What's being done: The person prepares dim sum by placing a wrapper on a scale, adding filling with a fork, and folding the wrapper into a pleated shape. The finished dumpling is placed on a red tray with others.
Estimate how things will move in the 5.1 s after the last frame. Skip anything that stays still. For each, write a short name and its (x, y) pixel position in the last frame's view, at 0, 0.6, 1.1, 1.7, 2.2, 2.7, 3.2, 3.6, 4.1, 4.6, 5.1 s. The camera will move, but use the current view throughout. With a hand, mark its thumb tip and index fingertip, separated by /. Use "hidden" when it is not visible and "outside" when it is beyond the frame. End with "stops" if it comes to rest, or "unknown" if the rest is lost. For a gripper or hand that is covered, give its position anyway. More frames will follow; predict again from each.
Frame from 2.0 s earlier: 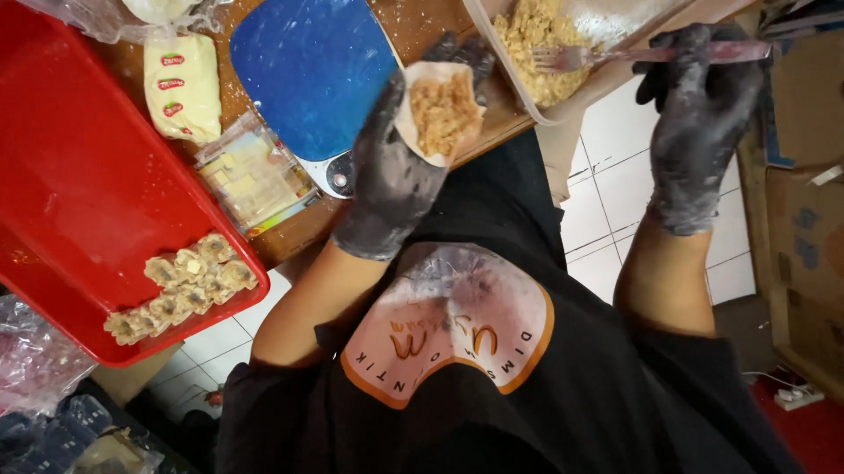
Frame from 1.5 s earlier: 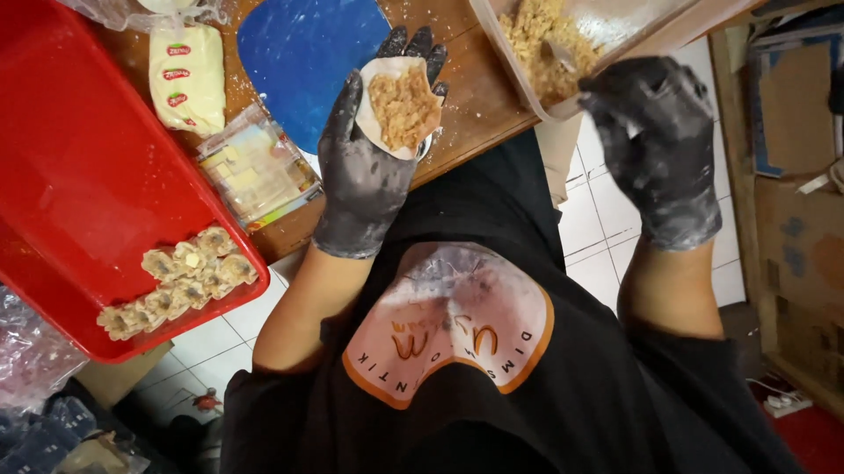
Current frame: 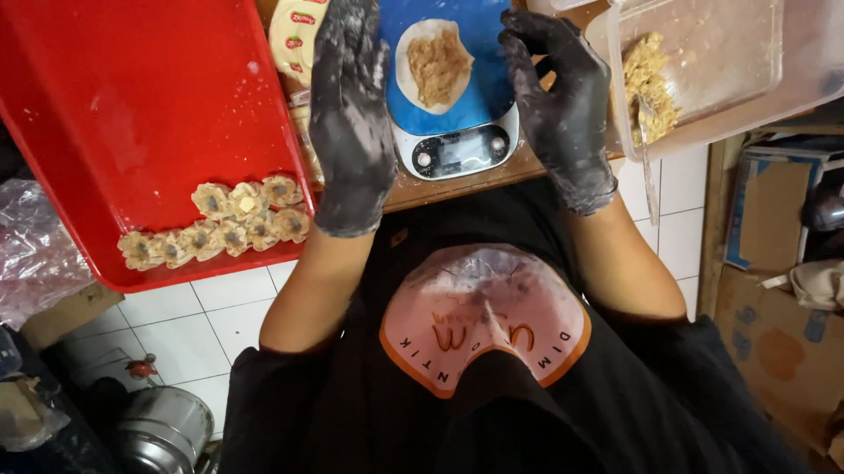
dumpling wrapper with filling: (434, 66) (434, 66) (434, 66) (434, 66) (430, 66) (391, 140) (417, 137) (417, 132) (462, 141) (447, 139) (443, 126)
left hand: (322, 68)/(339, 23) (331, 95)/(363, 52) (334, 91)/(369, 54) (351, 93)/(380, 61) (334, 89)/(366, 58) (344, 138)/(328, 100) (363, 125)/(398, 106) (356, 120)/(390, 94) (405, 116)/(413, 98) (387, 97)/(428, 97) (396, 102)/(415, 72)
right hand: (508, 40)/(506, 22) (506, 56)/(499, 44) (494, 58)/(489, 44) (480, 50)/(477, 51) (471, 45)/(465, 47) (431, 94)/(420, 111) (449, 124)/(437, 96) (466, 109)/(464, 98) (504, 127)/(502, 115) (470, 137)/(470, 113) (479, 110)/(474, 101)

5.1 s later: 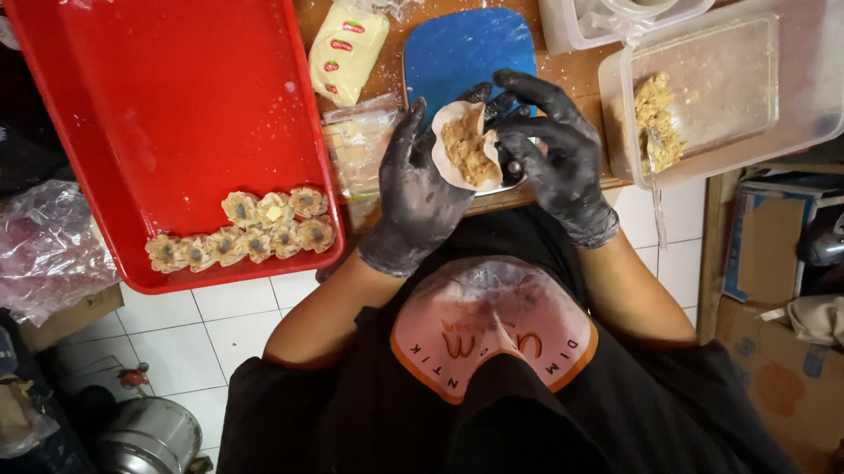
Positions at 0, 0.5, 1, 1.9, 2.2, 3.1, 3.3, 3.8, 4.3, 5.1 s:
dumpling wrapper with filling: (467, 146) (466, 137) (469, 141) (483, 151) (490, 163) (491, 170) (487, 159) (484, 152) (488, 162) (479, 157)
left hand: (423, 123)/(441, 97) (421, 113)/(453, 88) (427, 110)/(466, 93) (440, 126)/(481, 105) (450, 123)/(504, 107) (474, 166)/(464, 117) (454, 118)/(499, 102) (450, 116)/(492, 100) (470, 165)/(464, 115) (451, 111)/(498, 105)
right hand: (502, 132)/(497, 125) (500, 120)/(490, 117) (497, 119)/(493, 116) (513, 134)/(510, 130) (508, 137)/(502, 132) (501, 144)/(495, 136) (508, 137)/(506, 136) (503, 134)/(503, 127) (500, 135)/(493, 126) (488, 147)/(482, 135)

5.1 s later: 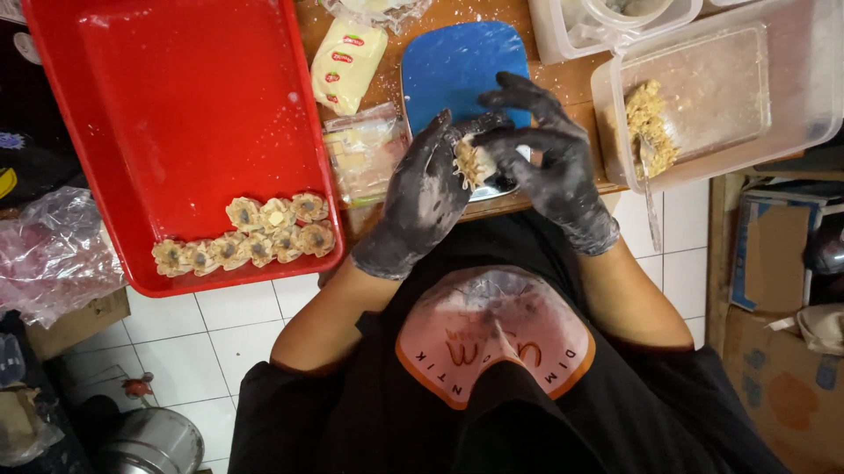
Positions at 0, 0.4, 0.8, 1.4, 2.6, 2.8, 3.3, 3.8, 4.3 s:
dumpling wrapper with filling: (473, 161) (473, 163) (494, 156) (512, 144) (604, 183) (610, 181) (594, 176) (544, 170) (446, 191)
metal fork: (649, 191) (649, 191) (649, 191) (649, 191) (649, 191) (649, 191) (756, 165) (721, 140) (582, 137)
left hand: (447, 117)/(491, 111) (444, 113)/(494, 102) (437, 116)/(486, 102) (425, 134)/(456, 118) (629, 206)/(624, 164) (640, 199)/(636, 164) (625, 190)/(609, 162) (583, 172)/(563, 160) (480, 192)/(467, 177)
right hand: (482, 151)/(476, 139) (483, 149)/(482, 135) (470, 184)/(478, 134) (459, 155)/(473, 127) (704, 209)/(725, 170) (739, 205)/(733, 186) (792, 171)/(766, 179) (772, 135)/(746, 136) (583, 119)/(566, 129)

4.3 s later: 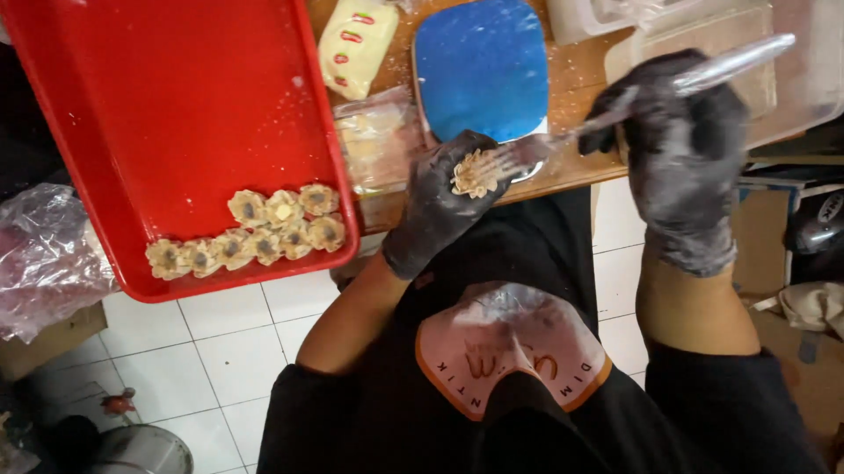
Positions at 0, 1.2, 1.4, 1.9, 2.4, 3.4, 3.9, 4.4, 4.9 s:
dumpling wrapper with filling: (475, 174) (492, 207) (507, 209) (517, 190) (573, 170) (511, 202) (516, 182) (525, 197) (537, 199)
metal fork: (626, 109) (623, 139) (638, 142) (671, 111) (721, 114) (662, 144) (657, 145) (635, 155) (667, 149)
left hand: (512, 173)/(498, 157) (525, 193)/(507, 174) (540, 197)/(527, 177) (560, 184)/(536, 158) (609, 170)/(597, 151) (547, 203)/(528, 166) (554, 200)/(527, 155) (555, 210)/(534, 163) (555, 211)/(535, 162)
right hand: (642, 84)/(618, 97) (638, 131)/(615, 139) (659, 129)/(641, 140) (709, 103)/(693, 106) (777, 85)/(760, 98) (679, 137)/(668, 143) (702, 124)/(692, 131) (651, 147)/(652, 143) (669, 147)/(642, 158)

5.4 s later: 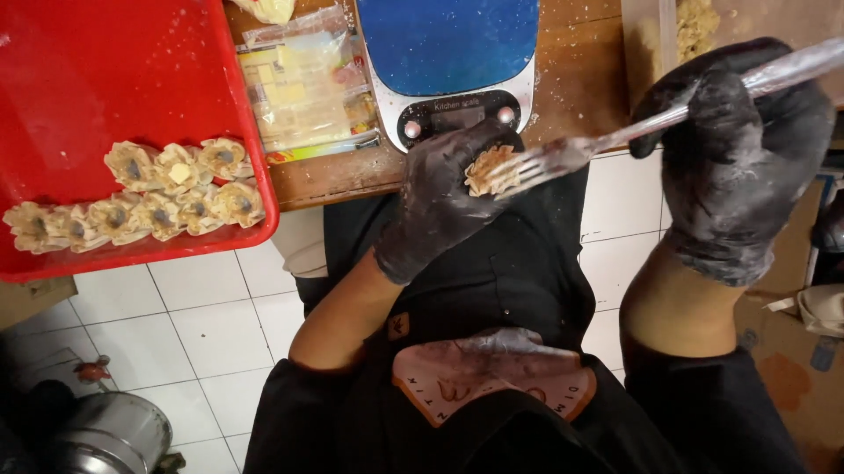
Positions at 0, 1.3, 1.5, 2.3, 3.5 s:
dumpling wrapper with filling: (491, 171) (496, 159) (482, 167) (492, 132) (599, 134)
metal fork: (666, 118) (672, 93) (670, 101) (696, 88) (723, 128)
left hand: (526, 176)/(505, 115) (527, 182)/(487, 115) (526, 172)/(500, 108) (531, 156)/(491, 113) (629, 148)/(616, 93)
right hand: (694, 71)/(665, 93) (627, 71)/(636, 79) (645, 77)/(647, 88) (690, 62)/(665, 84) (720, 131)/(713, 120)

